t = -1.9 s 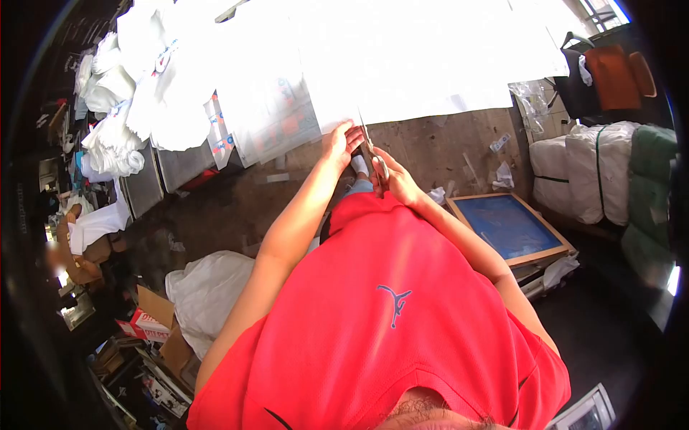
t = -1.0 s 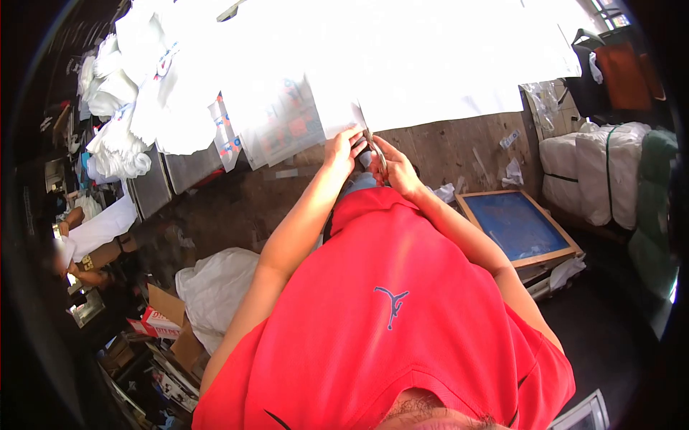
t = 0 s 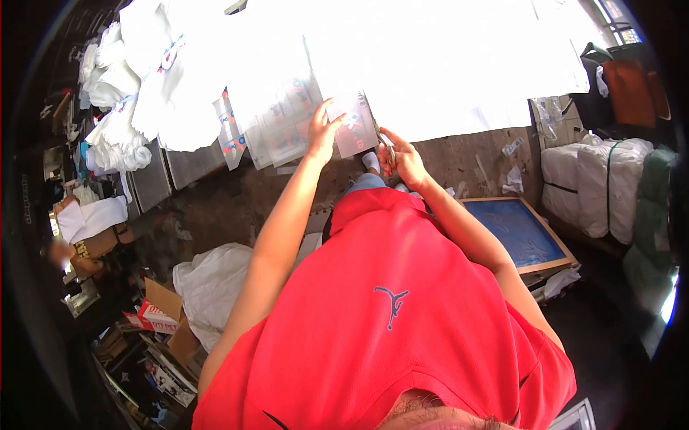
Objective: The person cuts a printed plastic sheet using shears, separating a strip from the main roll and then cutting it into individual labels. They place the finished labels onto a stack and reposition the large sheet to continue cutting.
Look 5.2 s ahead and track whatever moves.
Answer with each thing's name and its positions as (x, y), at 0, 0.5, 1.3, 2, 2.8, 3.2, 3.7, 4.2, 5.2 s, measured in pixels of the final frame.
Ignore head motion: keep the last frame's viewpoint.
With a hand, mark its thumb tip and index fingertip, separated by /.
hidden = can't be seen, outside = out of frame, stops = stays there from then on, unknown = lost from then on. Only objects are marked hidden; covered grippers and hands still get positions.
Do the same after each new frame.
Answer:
metal shears: (382, 140) (375, 131) (373, 125) (368, 118) (354, 94) (340, 65) (336, 55) (337, 56) (335, 50)
printed plastic strip: (349, 113) (344, 110) (342, 111) (339, 110) (329, 103) (315, 86) (318, 82) (318, 68) (311, 61)
left hand: (342, 111)/(333, 97) (346, 116)/(339, 98) (343, 117)/(338, 99) (343, 121)/(336, 102) (336, 117)/(329, 98) (320, 116)/(318, 96) (306, 59)/(302, 52) (313, 67)/(307, 51) (308, 61)/(304, 46)
right hand: (383, 150)/(379, 128) (375, 130)/(372, 120) (368, 124)/(367, 114) (362, 111)/(362, 104) (349, 90)/(351, 83) (336, 63)/(339, 60) (334, 58)/(339, 55) (335, 58)/(335, 52) (329, 46)/(329, 43)

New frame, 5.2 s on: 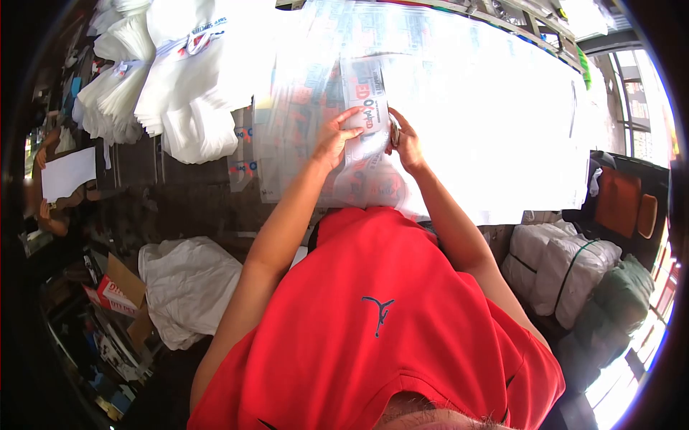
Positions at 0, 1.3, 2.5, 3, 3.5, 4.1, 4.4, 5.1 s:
metal shears: (392, 125) (390, 107) (388, 82) (453, 143) (476, 221) (462, 214) (464, 220) (469, 217)
printed plastic strip: (366, 129) (366, 128) (365, 128) (302, 87) (332, 82) (313, 59) (306, 62) (307, 81)
left hand: (363, 130)/(364, 106) (361, 132)/(361, 109) (357, 137)/(356, 110) (297, 65)/(306, 46) (309, 107)/(318, 101) (314, 58)/(315, 52) (293, 72)/(276, 70) (304, 96)/(301, 90)
right hand: (390, 120)/(387, 109) (390, 107)/(386, 100) (387, 92)/(388, 78) (450, 161)/(456, 140) (469, 231)/(480, 218) (454, 231)/(467, 215) (454, 240)/(467, 221) (461, 235)/(471, 216)

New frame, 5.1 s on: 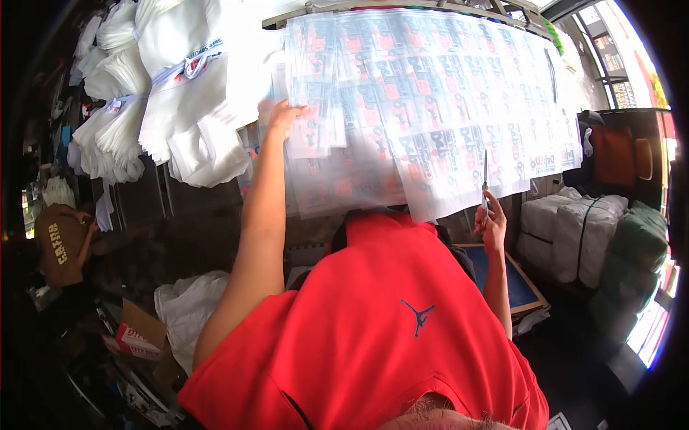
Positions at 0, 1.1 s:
metal shears: (484, 190) (508, 235)
large printed plastic sheet: (468, 103) (524, 146)
left hand: (307, 106)/(302, 101) (428, 196)/(429, 199)
right hand: (481, 208)/(485, 190) (531, 235)/(504, 236)

